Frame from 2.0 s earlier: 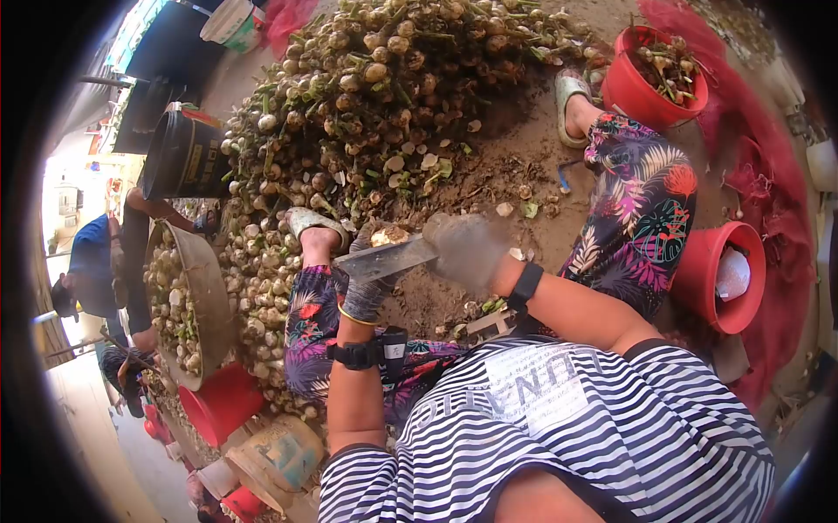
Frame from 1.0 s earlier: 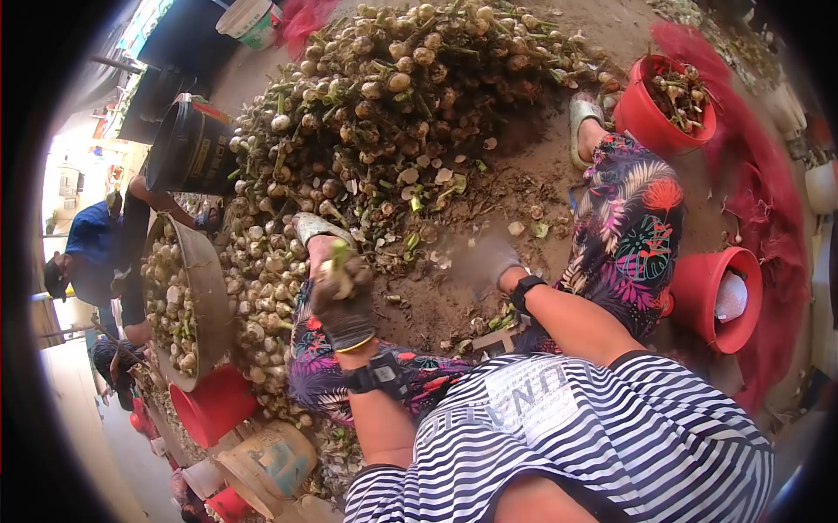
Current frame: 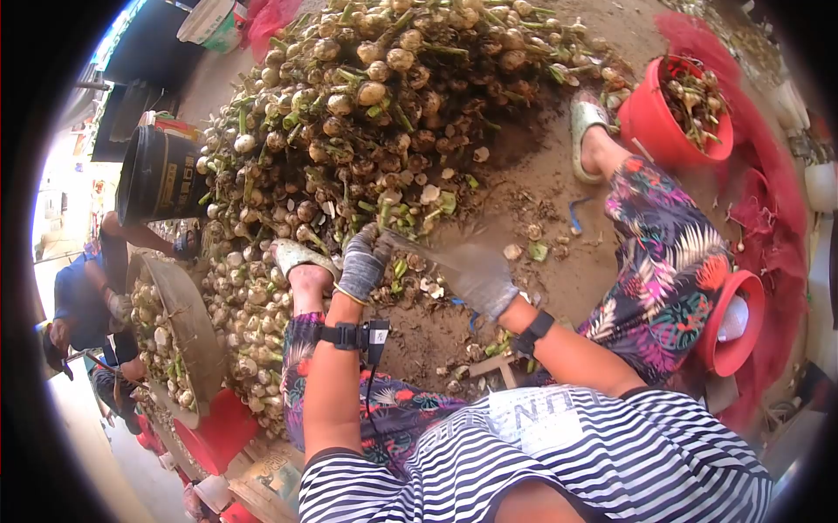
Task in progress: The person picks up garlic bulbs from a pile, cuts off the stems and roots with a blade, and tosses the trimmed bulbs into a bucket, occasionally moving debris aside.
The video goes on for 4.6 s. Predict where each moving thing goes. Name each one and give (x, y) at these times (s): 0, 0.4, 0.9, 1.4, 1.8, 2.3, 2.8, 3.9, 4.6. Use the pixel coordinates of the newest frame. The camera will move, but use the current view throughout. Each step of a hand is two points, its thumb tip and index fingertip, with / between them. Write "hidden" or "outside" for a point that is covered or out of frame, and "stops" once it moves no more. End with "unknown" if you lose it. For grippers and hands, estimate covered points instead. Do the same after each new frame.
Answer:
wide steel knife: (416, 248) (452, 265) (405, 342) (437, 303) (456, 280) (473, 258) (493, 241) (476, 231) (414, 271)
garlic bulb with green stem: (384, 231) (401, 276) (407, 312) (405, 351) hidden hidden hidden hidden hidden
left hand: (386, 237)/(384, 231) (368, 291)/(369, 282) (417, 340)/(420, 325) (407, 364)/(405, 338) (179, 279)/(192, 262) (346, 182)/(337, 172) (444, 244)/(442, 226) (325, 168)/(311, 168) (423, 267)/(420, 259)
right hand: (448, 270)/(452, 265) (474, 295)/(474, 282) (456, 339)/(461, 324) (492, 299)/(496, 292) (472, 280)/(474, 271) (472, 267)/(478, 266) (483, 249)/(490, 248) (478, 255)/(486, 256) (459, 275)/(463, 270)

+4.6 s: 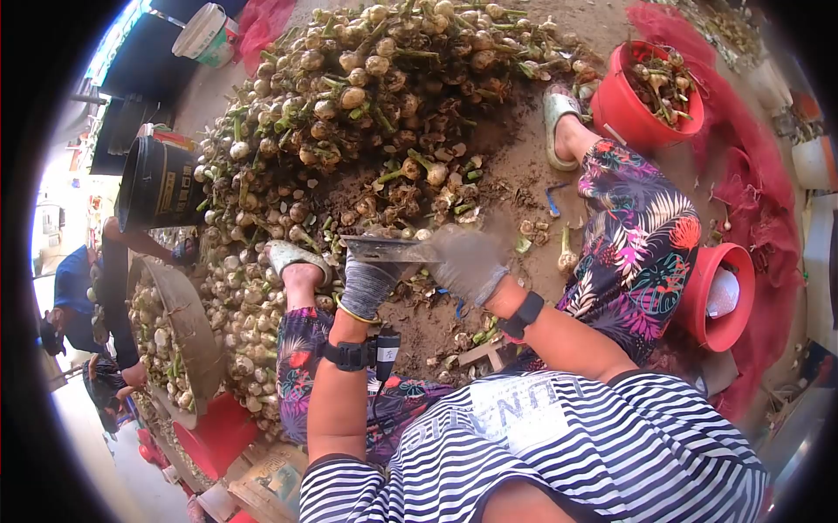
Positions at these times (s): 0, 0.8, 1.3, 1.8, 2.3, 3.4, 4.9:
wide steel knife: (390, 248) (389, 307) (414, 278) (431, 257) (432, 245) hidden (387, 297)
muddy garlic bulb: (377, 234) (374, 292) (394, 316) hidden hidden hidden hidden
muddy garlic bulb: hidden hidden hidden (296, 211) (320, 201) (370, 280) hidden
garlic bulb with green stem: (424, 240) (424, 240) (424, 240) (424, 240) (424, 240) (424, 240) (378, 268)
left hand: (402, 249)/(399, 242) (386, 306)/(387, 295) (394, 323)/(394, 316) (271, 253)/(262, 248) (323, 207)/(315, 197) (386, 289)/(371, 265) (383, 290)/(378, 274)
right hand: (432, 251)/(436, 247) (436, 306)/(439, 291) (450, 290)/(454, 281) (443, 267)/(448, 262) (434, 248)/(442, 253) (466, 236)/(471, 227) (431, 295)/(425, 273)

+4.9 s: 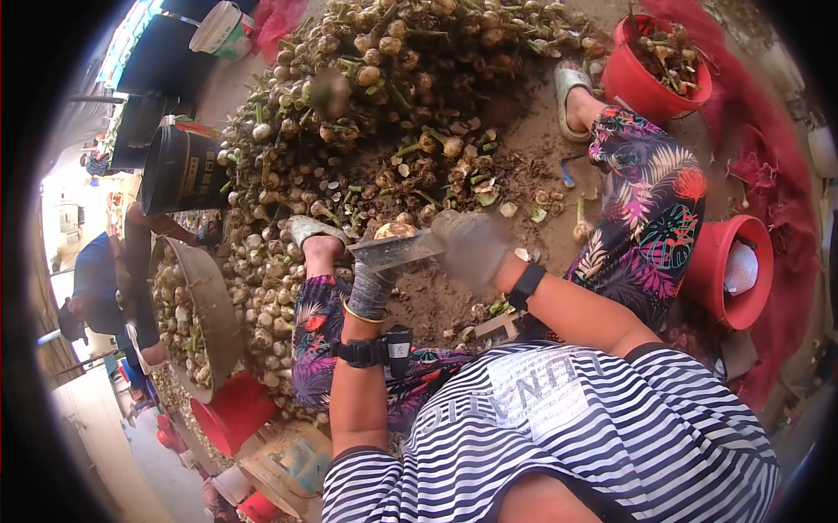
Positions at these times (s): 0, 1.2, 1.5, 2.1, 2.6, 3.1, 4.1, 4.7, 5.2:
wide steel knife: (398, 250) (446, 210) (422, 198) (395, 270) (400, 266) (427, 191) (453, 169) (400, 271) (447, 178)
garlic bulb with green stem: hidden (405, 221) (393, 215) (390, 241) (398, 249) (374, 241) hidden hidden hidden
large garlic bulb: hidden hidden hidden hidden hidden hidden (431, 214) (393, 245) (394, 245)
left hand: (398, 252)/(393, 238) (408, 222)/(388, 224) (404, 223)/(402, 214) (396, 267)/(390, 251) (414, 276)/(405, 253) (385, 240)/(382, 236) (441, 214)/(422, 216) (400, 268)/(397, 256) (406, 251)/(402, 231)
right hand: (440, 247)/(435, 227) (462, 207)/(469, 202) (449, 214)/(459, 215) (442, 266)/(443, 249) (452, 257)/(454, 241) (454, 216)/(458, 206) (468, 195)/(473, 193) (447, 264)/(451, 246) (475, 209)/(480, 201)

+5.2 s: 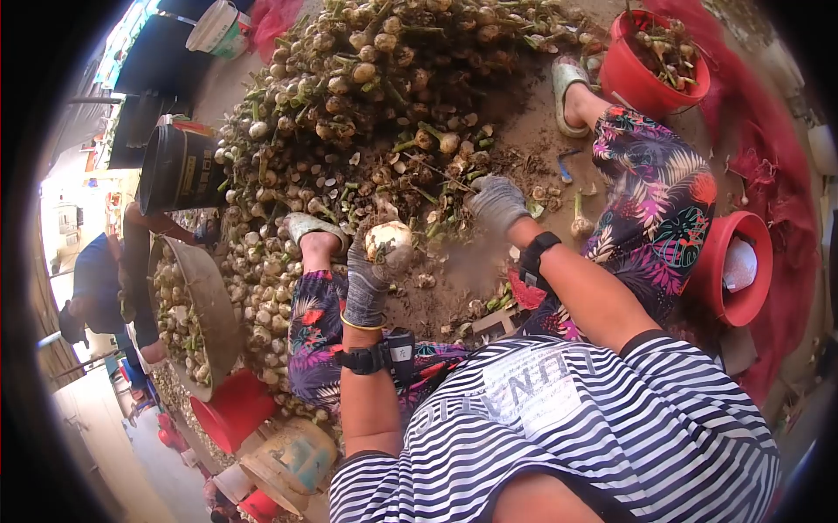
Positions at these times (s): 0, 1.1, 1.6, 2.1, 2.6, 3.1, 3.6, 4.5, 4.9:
wide steel knife: (443, 174) (462, 168) (422, 214) (414, 262) (431, 192) (452, 171) (470, 152) (402, 230) (421, 198)
garlic bulb with long pale stem: (580, 226) hidden (414, 206) (406, 245) (374, 247) (253, 330) hidden hidden hidden
garlic bulb with thick stem: (449, 143) (449, 143) (449, 143) (449, 143) (449, 143) (449, 143) (446, 137) (399, 213) (407, 201)
left hand: (401, 249)/(396, 228) (578, 228)/(593, 219) (413, 212)/(418, 205) (424, 263)/(416, 245) (381, 247)/(378, 231) (260, 265)/(265, 245) (449, 146)/(450, 124) (410, 240)/(401, 220) (421, 208)/(410, 192)
right hand: (471, 205)/(476, 198) (514, 192)/(512, 174) (475, 218)/(477, 206) (463, 268)/(454, 253) (457, 220)/(461, 209) (444, 233)/(443, 225) (470, 174)/(472, 175) (451, 232)/(448, 219) (489, 178)/(496, 179)

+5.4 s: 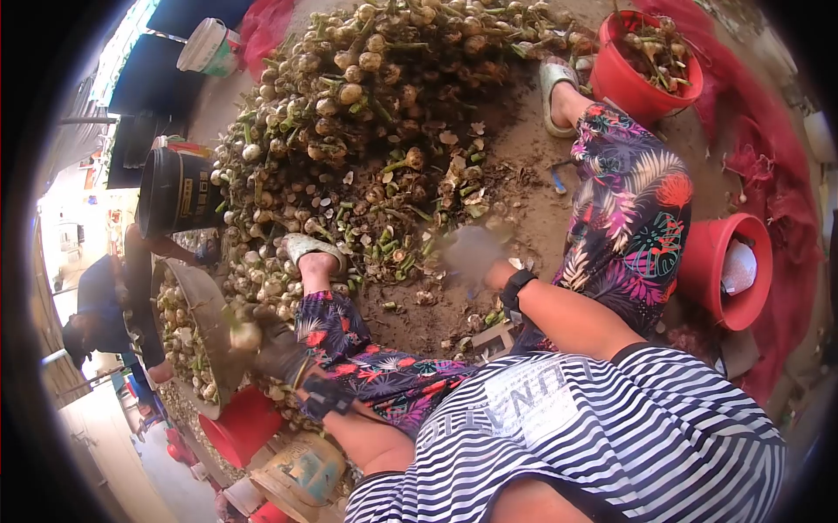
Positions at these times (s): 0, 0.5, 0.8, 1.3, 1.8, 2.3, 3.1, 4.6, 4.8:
wide steel knife: (430, 189) (444, 165) (398, 212) (405, 208) (410, 205) (415, 202) (389, 272) (393, 228) (383, 256)
soil-caked garlic bulb: hidden (406, 185) (399, 202) (395, 257) (329, 282) hidden hidden hidden hidden
muddy garlic bulb: hidden hidden hidden hidden hidden (372, 197) (391, 249) hidden hidden
small garlic bulb with stem: hidden hidden hidden (405, 205) (405, 205) (405, 205) (405, 205) (385, 220) (385, 239)
left hand: (249, 328)/(248, 301) (406, 198)/(400, 182) (396, 232)/(395, 219) (407, 271)/(400, 255) (314, 295)/(313, 273) (372, 192)/(363, 203) (366, 250)/(393, 247) (400, 239)/(400, 230) (392, 260)/(391, 246)
right hand: (451, 250)/(458, 247) (461, 207)/(468, 205) (439, 226)/(444, 221) (464, 236)/(470, 233) (443, 256)/(450, 252) (442, 232)/(448, 227) (437, 258)/(435, 245) (431, 234)/(438, 225) (429, 256)/(430, 243)

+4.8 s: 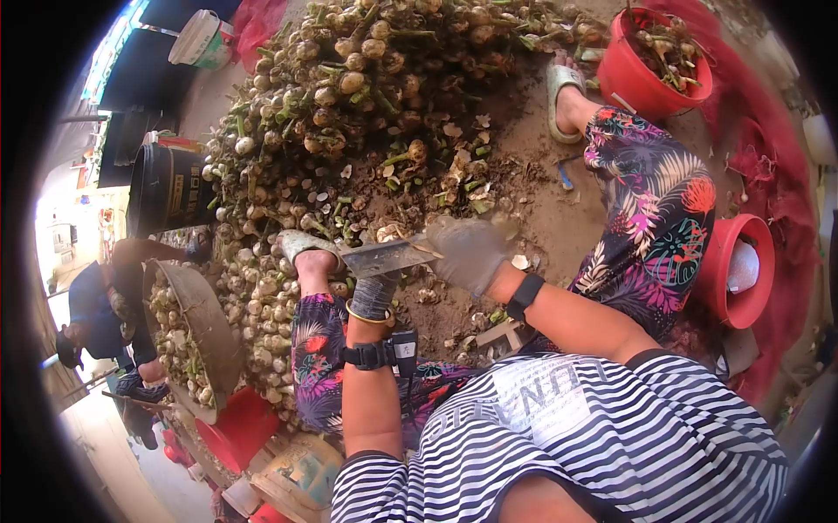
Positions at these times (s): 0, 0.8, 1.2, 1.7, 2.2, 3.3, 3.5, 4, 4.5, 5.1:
wide steel knife: (390, 256) (421, 210) (434, 191) (409, 213) hidden (441, 178) (444, 179) (404, 216) (395, 234) (384, 260)
small garlic bulb with stem: (389, 237) (279, 311) hidden hidden hidden hidden hidden hidden hidden hidden
brown garlic bulb with green stem: (418, 150) (418, 150) (417, 149) (406, 206) (407, 242) hidden hidden hidden hidden hidden
round garlic bulb: hidden hidden hidden hidden hidden hidden (339, 114) (383, 211) (402, 269) (386, 270)
left hand: (397, 259)/(396, 244) (266, 306)/(273, 285) (419, 167)/(400, 138) (411, 231)/(407, 214) (415, 261)/(420, 235) (350, 86)/(358, 66) (382, 136)/(379, 115) (393, 232)/(402, 219) (406, 285)/(400, 254) (391, 262)/(392, 249)
right hand: (440, 256)/(440, 242) (451, 260)/(457, 252) (454, 213)/(460, 215) (456, 225)/(459, 214) (489, 226)/(490, 220) (463, 206)/(466, 208) (464, 206)/(468, 209) (447, 226)/(454, 217) (477, 228)/(480, 222) (416, 268)/(423, 253)

